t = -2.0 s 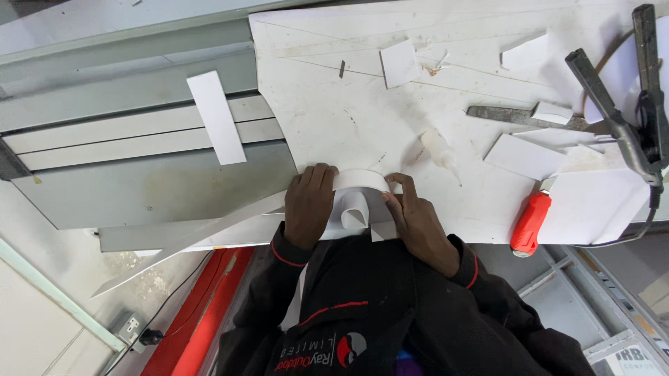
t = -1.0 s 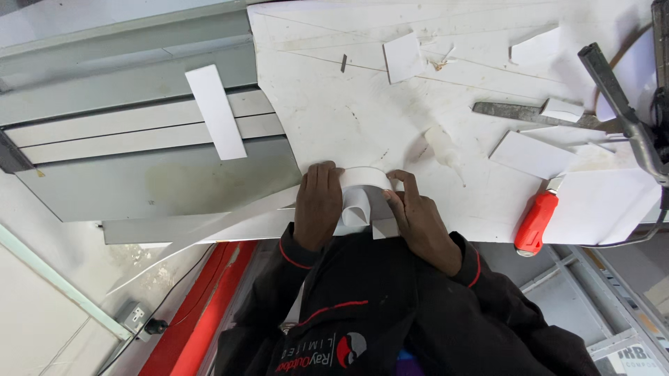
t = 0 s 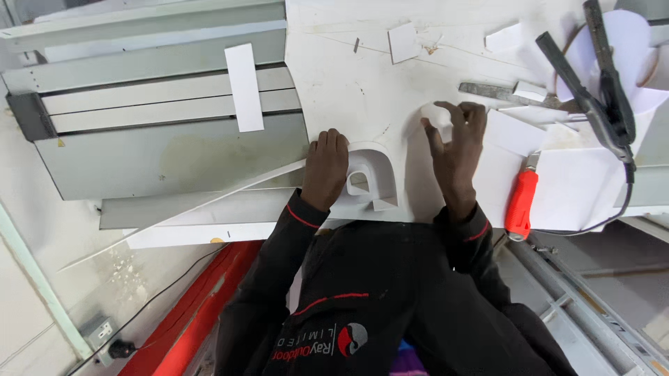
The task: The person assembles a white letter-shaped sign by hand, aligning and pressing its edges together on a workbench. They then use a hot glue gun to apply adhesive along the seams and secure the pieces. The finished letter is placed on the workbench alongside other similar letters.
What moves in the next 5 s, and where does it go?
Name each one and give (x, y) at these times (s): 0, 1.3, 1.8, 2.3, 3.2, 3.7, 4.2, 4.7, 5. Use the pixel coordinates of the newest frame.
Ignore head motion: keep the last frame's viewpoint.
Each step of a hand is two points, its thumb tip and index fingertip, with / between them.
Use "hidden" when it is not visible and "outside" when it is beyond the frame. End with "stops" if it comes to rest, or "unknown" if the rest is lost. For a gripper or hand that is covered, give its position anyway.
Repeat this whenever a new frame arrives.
small translucent glue bottle: (438, 118) (390, 173) (389, 172) (380, 164) (440, 121) stops
right hand: (425, 117)/(439, 105) (380, 182)/(393, 176) (378, 183)/(387, 173) (367, 179)/(379, 166) (374, 183)/(379, 160) (352, 205)/(349, 153) (348, 199)/(347, 150) stops

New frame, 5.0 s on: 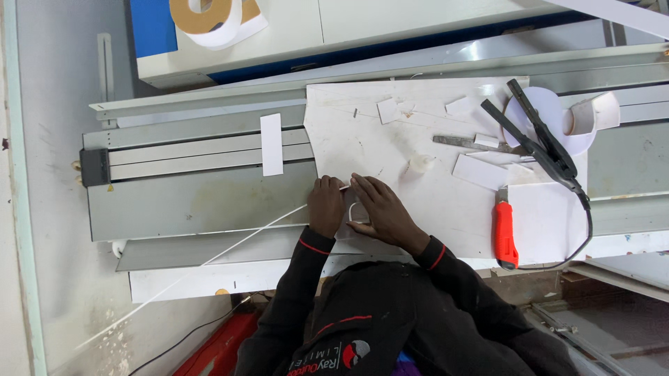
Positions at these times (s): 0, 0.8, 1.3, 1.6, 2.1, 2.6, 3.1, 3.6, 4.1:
white letter shape with long edging strip: (356, 210) (350, 211) (360, 198) (364, 190) (366, 187) (366, 186) (372, 184) stops
left hand: (339, 190)/(339, 187) (328, 198)/(322, 195) (343, 177)/(338, 178) (345, 171)/(344, 170) (348, 180)/(350, 174) (350, 181)/(351, 174) (349, 184)/(351, 175) stops
right hand: (347, 224)/(351, 181) (344, 222)/(351, 180) (350, 199)/(372, 163) (355, 196)/(378, 158) (355, 197)/(380, 163) (355, 196)/(380, 162) (385, 176)/(389, 168) (396, 171)/(387, 171) (396, 172)/(387, 173)

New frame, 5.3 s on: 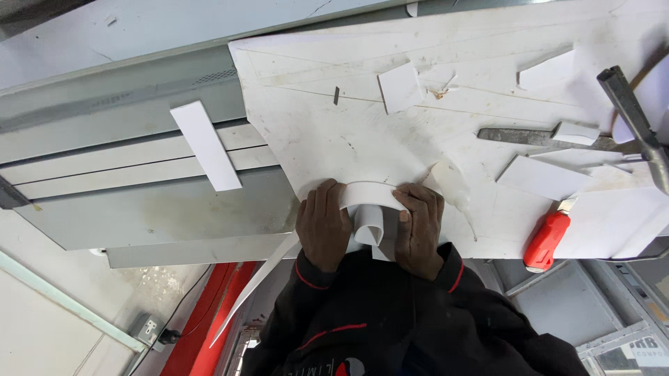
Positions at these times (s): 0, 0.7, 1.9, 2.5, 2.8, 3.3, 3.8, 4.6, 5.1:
white letter shape with long edging strip: (371, 215) (370, 215) (368, 233) (375, 207) (372, 210) (368, 216) (368, 218) (371, 214) (375, 196)
small translucent glue bottle: (450, 184) (450, 184) (450, 184) (434, 239) (396, 244) (381, 243) (374, 253) (390, 284) (484, 235)
left hand: (339, 196)/(342, 188) (336, 199)/(343, 185) (340, 193)/(337, 187) (342, 187)/(335, 183) (343, 189)/(334, 186) (345, 197)/(332, 192) (338, 202)/(330, 189) (336, 196)/(330, 185) (341, 179)/(333, 173)
right hand: (406, 211)/(393, 195) (406, 212)/(390, 194) (399, 237)/(386, 214) (412, 260)/(434, 236) (382, 261)/(407, 253) (370, 256)/(393, 244) (364, 256)/(387, 248) (381, 271)/(399, 262) (465, 206)/(502, 200)

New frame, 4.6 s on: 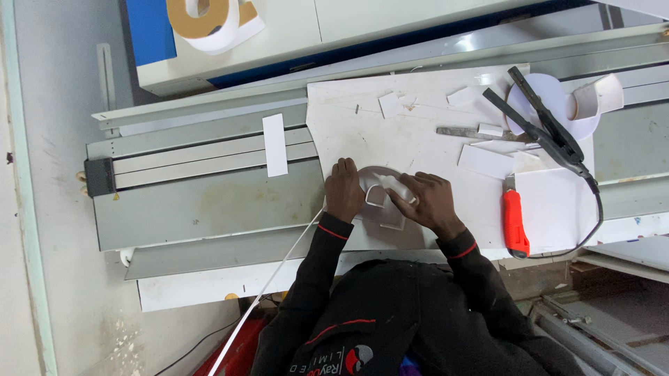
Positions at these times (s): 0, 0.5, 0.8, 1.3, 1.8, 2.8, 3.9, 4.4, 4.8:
small translucent glue bottle: (395, 186) (446, 159) (432, 152) stops
left hand: (354, 180)/(351, 169) (357, 176)/(352, 171) (356, 175)/(350, 172) (359, 172)/(351, 167) (357, 170)/(349, 168) (346, 186)/(336, 185) (349, 185)/(338, 192) (354, 183)/(342, 188) (357, 180)/(346, 185)
right hand: (388, 189)/(400, 186) (438, 159)/(456, 146) (426, 183)/(445, 172) (383, 225)/(377, 167) (369, 218)/(361, 164) (367, 210)/(356, 163) (369, 210)/(360, 163) (373, 210)/(369, 160) (365, 209)/(370, 156)

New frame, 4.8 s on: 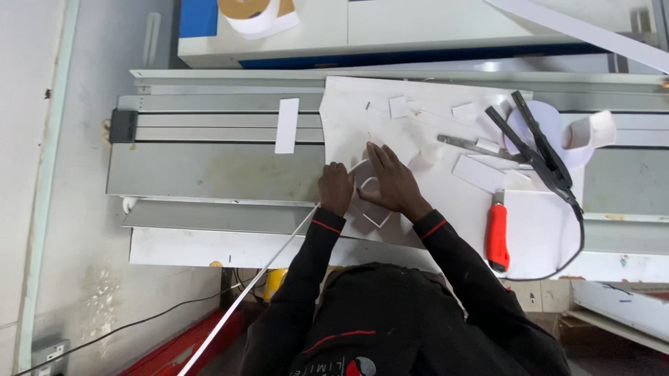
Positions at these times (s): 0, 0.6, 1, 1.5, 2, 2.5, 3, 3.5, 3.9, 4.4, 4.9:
white letter shape with long edging strip: (368, 191) (366, 187) (365, 182) (364, 179) (366, 182) (365, 179) (368, 175) (370, 175) (373, 195) stops
small translucent glue bottle: (426, 157) (426, 157) (426, 157) (426, 157) (426, 157) (426, 157) (426, 157) (426, 157) (426, 157) (410, 180) (378, 176)
left hand: (353, 170)/(342, 174) (349, 177)/(343, 177) (347, 180)/(343, 180) (347, 180)/(346, 179) (354, 194)/(351, 187) (352, 184)/(352, 183) (348, 176)/(348, 181) (346, 180)/(345, 180) stops
right hand: (354, 194)/(368, 146) (351, 185)/(365, 137) (364, 167)/(374, 157) (373, 159)/(373, 162) (371, 154)/(371, 155) (371, 156)/(371, 157) (390, 151)/(390, 156) (397, 142)/(390, 152) (425, 169)/(444, 166) (395, 181)/(408, 169) (369, 174)/(385, 171)

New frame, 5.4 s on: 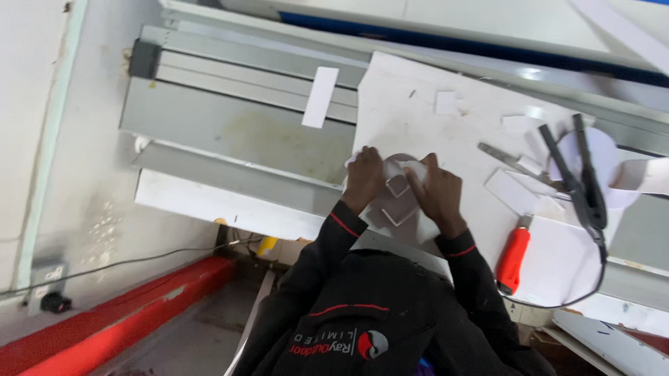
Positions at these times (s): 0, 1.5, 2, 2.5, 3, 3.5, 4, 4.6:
small translucent glue bottle: (411, 170) (417, 174) (465, 183) (461, 166) stops
right hand: (406, 170)/(424, 167) (410, 176)/(418, 166) (459, 183)/(472, 176) (472, 174)/(489, 172) (387, 214)/(393, 158) (386, 205)/(389, 157) (380, 201)/(382, 154) (378, 198)/(380, 151)

